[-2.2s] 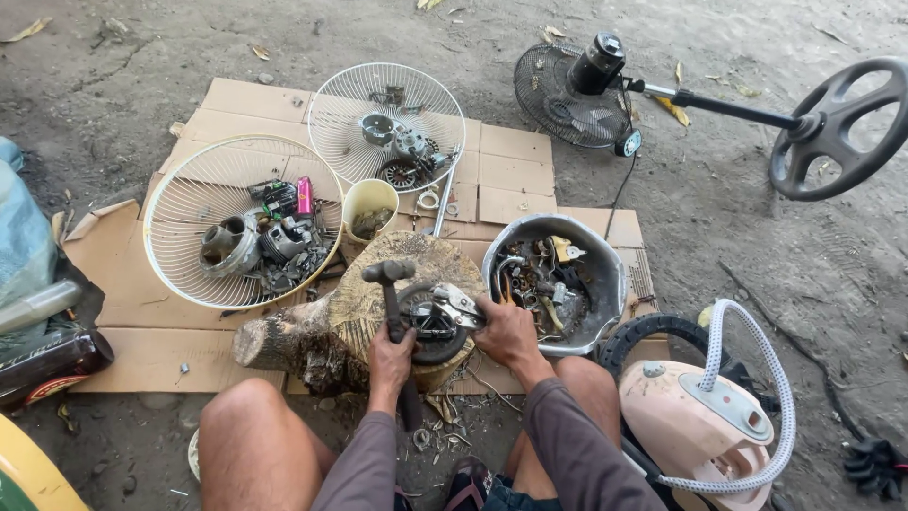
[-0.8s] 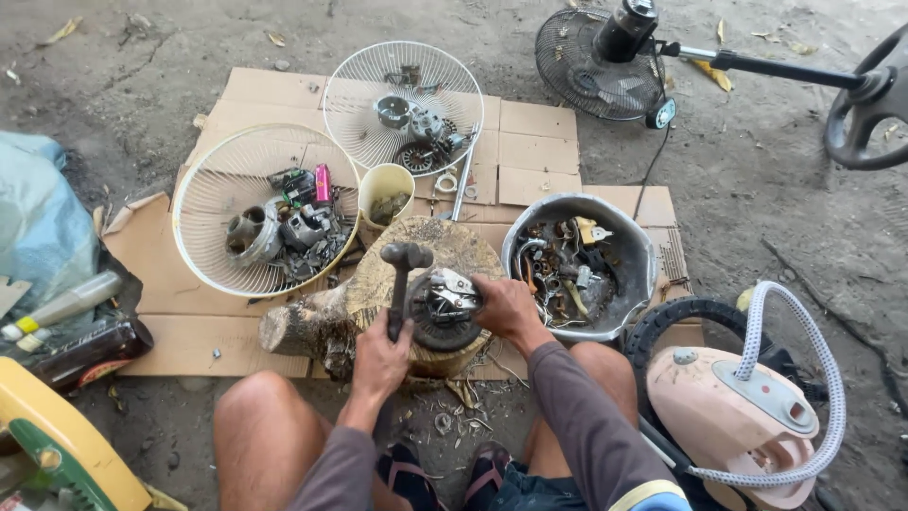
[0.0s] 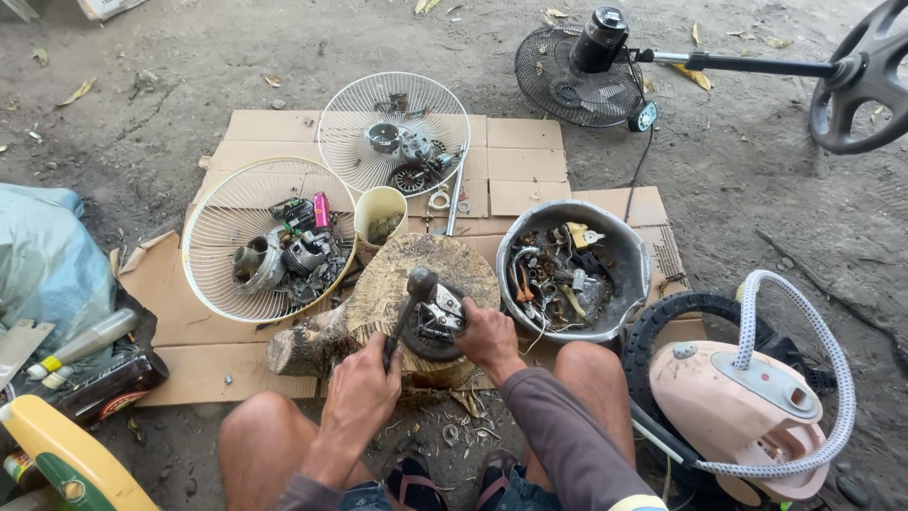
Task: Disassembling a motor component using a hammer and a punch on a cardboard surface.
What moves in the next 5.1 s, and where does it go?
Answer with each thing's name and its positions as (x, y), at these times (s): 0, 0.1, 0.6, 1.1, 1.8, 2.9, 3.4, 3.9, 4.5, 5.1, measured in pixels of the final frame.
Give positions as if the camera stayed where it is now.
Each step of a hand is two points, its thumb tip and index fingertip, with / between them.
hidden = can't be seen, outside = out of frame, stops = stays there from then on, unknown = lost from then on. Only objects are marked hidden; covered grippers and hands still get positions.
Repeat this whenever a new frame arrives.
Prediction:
dark-handled hammer: (406, 315) (408, 316) (409, 303) (382, 288) (394, 303) (418, 292) (377, 352) (394, 367) stops
locking pliers gripping a punch: (448, 308) (450, 310) (446, 307) (444, 308) (445, 298) (450, 302) (452, 297) (476, 286) (482, 289) (465, 280)
left hand: (395, 354)/(390, 353) (397, 352)/(392, 352) (401, 344)/(395, 346) (381, 327)/(378, 298) (396, 340)/(394, 336) (412, 322)/(413, 306) (387, 364)/(388, 380) (396, 388)/(397, 396) (405, 386)/(408, 391) (401, 390)/(405, 395)
right hand: (468, 319)/(467, 314) (469, 319)/(467, 312) (468, 320)/(465, 312) (472, 323)/(470, 317) (474, 312)/(469, 311) (461, 316)/(469, 308) (480, 312)/(474, 289) (477, 308)/(488, 303) (472, 312)/(492, 291) (485, 294)/(486, 283)

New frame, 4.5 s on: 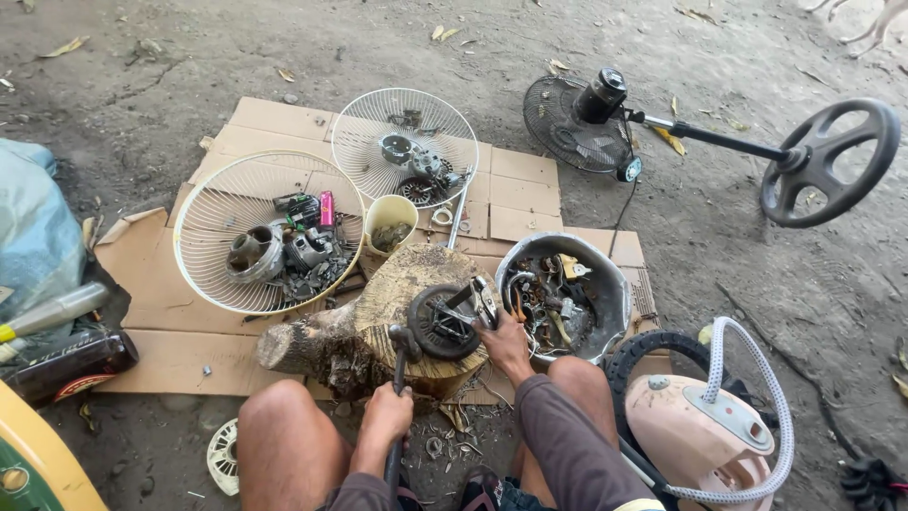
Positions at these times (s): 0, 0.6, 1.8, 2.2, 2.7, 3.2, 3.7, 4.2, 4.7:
dark-handled hammer: (399, 369) (391, 371) (385, 379) (385, 379) (388, 240) (398, 299) (367, 380) (377, 375) (362, 179)
locking pliers gripping a punch: (484, 304) (469, 293) (448, 296) (448, 294) (443, 293) (441, 271) (448, 294) stops
left hand: (403, 391)/(404, 397) (397, 396)/(399, 401) (392, 402)/(392, 411) (393, 399)/(392, 406) (440, 299)/(436, 284) (406, 342)/(395, 342) (380, 396)/(381, 410) (390, 395)/(391, 410) (456, 284)/(440, 260)
right hand: (473, 325)/(491, 307) (487, 309)/(488, 298) (472, 306)/(473, 303) (474, 305)/(472, 304) (471, 300)/(470, 303) (469, 301)/(466, 296) (475, 306)/(473, 300) stops

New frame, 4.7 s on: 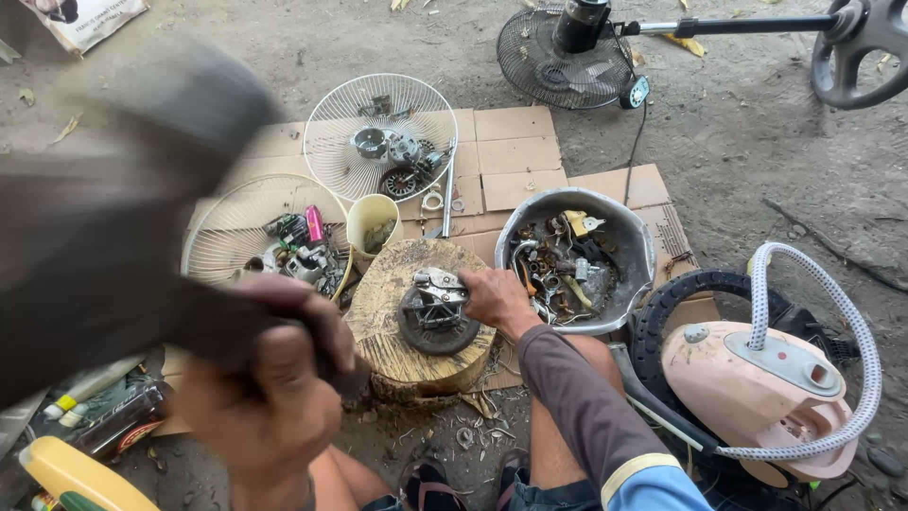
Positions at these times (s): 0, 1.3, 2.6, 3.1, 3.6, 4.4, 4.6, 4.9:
dark-handled hammer: (142, 248) (365, 330) (396, 304) (106, 275) (398, 296) (123, 234) (103, 352) (414, 349)
locking pliers gripping a punch: (444, 285) (449, 281) (451, 280) (452, 282) (468, 279) (457, 276) (459, 272) (475, 270)
left hand: (306, 336)/(304, 303) (383, 363)/(386, 375) (400, 337)/(407, 327) (268, 292)/(264, 248) (399, 333)/(405, 336) (296, 304)/(307, 271) (311, 301)/(319, 260) (417, 371)/(415, 374)
right hand: (476, 285)/(473, 288) (476, 284)/(477, 285) (482, 279)/(479, 280) (483, 283)/(483, 285) (487, 290)/(479, 267) (488, 278)/(490, 277) (487, 276)/(487, 271) (515, 275)/(509, 271)

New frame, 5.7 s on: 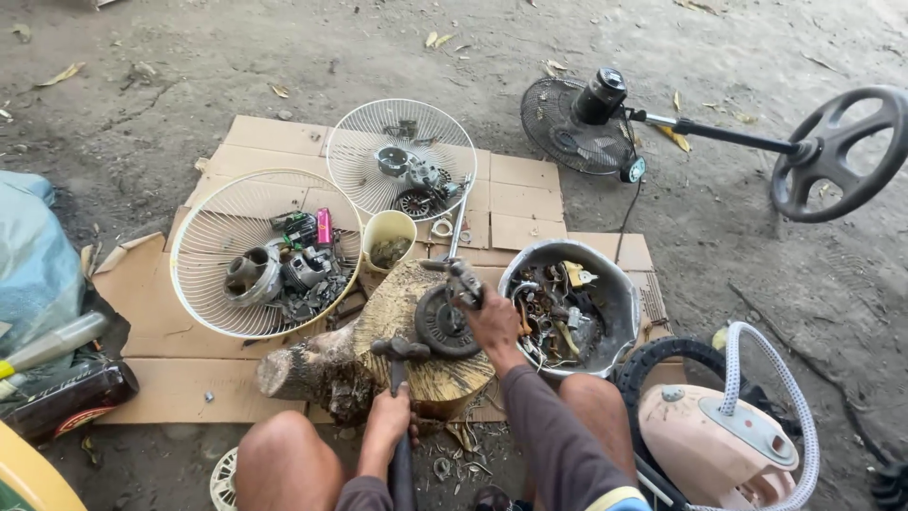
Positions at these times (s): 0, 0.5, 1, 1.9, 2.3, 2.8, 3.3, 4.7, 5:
dark-handled hammer: (397, 379) (402, 374) (401, 376) (383, 379) (384, 376) (382, 379) (383, 377) (371, 386) (373, 382)
locking pliers gripping a punch: (465, 284) (439, 313) (463, 302) (454, 288) (452, 304) (456, 343) (475, 299) (488, 307) (487, 318)
round dark motor component with metal core: (451, 321) (447, 315) (447, 323) (449, 332) (449, 332) (449, 332) (449, 332) (447, 344) (451, 343)
left hand: (401, 385)/(412, 399) (407, 382)/(417, 399) (405, 383)/(419, 398) (387, 384)/(398, 399) (388, 382)/(399, 395) (389, 379)/(401, 394) (388, 382)/(399, 396) (380, 396)/(386, 402) (379, 389)/(389, 402)
right hand: (462, 301)/(478, 289) (443, 324)/(458, 314) (470, 320)/(471, 292) (449, 309)/(458, 277) (454, 329)/(456, 293) (457, 360)/(459, 330) (464, 319)/(479, 301) (469, 331)/(497, 324) (481, 347)/(493, 330)

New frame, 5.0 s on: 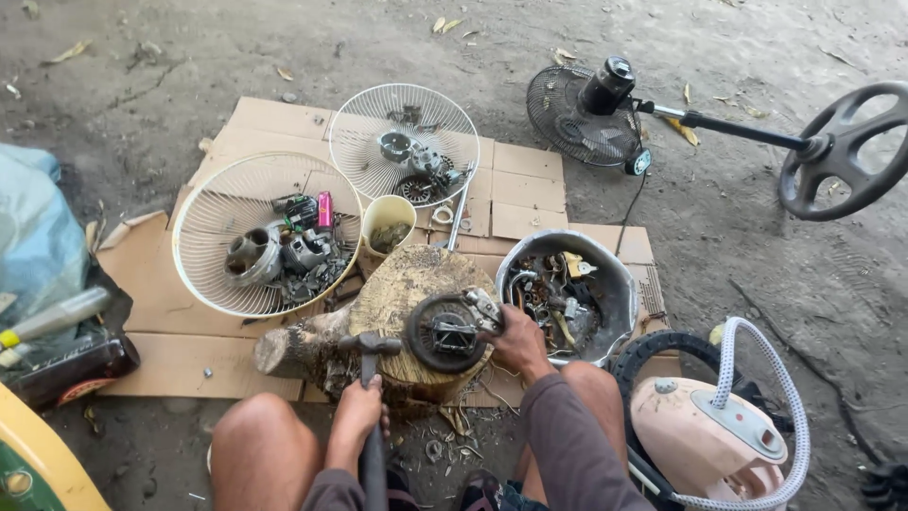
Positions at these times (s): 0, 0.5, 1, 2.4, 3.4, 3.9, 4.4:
dark-handled hammer: (369, 370) (376, 370) (376, 365) (429, 321) (439, 286) (381, 340) (367, 381)
locking pliers gripping a punch: (484, 309) (460, 317) (495, 305) (477, 312) stops
left hand: (375, 378)/(384, 390) (383, 378)/(393, 386) (382, 374)/(392, 380) (431, 356)/(426, 345) (456, 316)/(458, 313) (394, 362)/(398, 376) (384, 397)/(391, 402)
right hand: (477, 338)/(490, 321) (458, 340)/(470, 319) (514, 328)/(514, 317) (505, 329)/(501, 325) (500, 329)/(501, 331) (503, 337)/(501, 332) (507, 335)/(501, 307)

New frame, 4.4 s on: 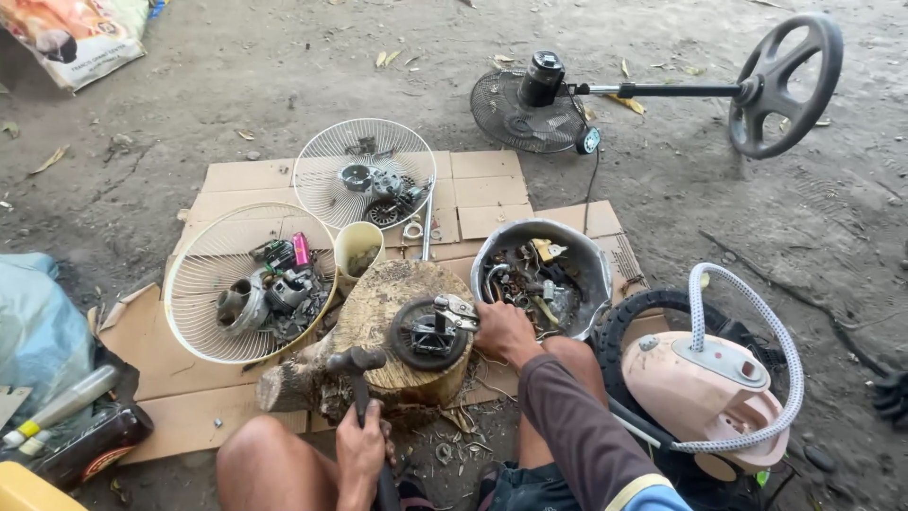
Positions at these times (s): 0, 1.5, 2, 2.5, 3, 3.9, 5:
dark-handled hammer: (359, 390) (432, 299) (374, 362) (378, 391) (391, 375) (392, 318) (372, 388)
left hand: (377, 403)/(386, 407) (427, 311)/(432, 300) (388, 381)/(392, 388) (391, 409)/(392, 416) (402, 394)/(407, 401) (402, 341)/(402, 350) (382, 407)/(389, 400)
right hand: (488, 325)/(479, 300) (482, 323)/(481, 318) (496, 322)/(492, 320) (496, 328)/(491, 314) (499, 324)/(494, 322) (498, 332)/(490, 317) (447, 347)/(466, 314)

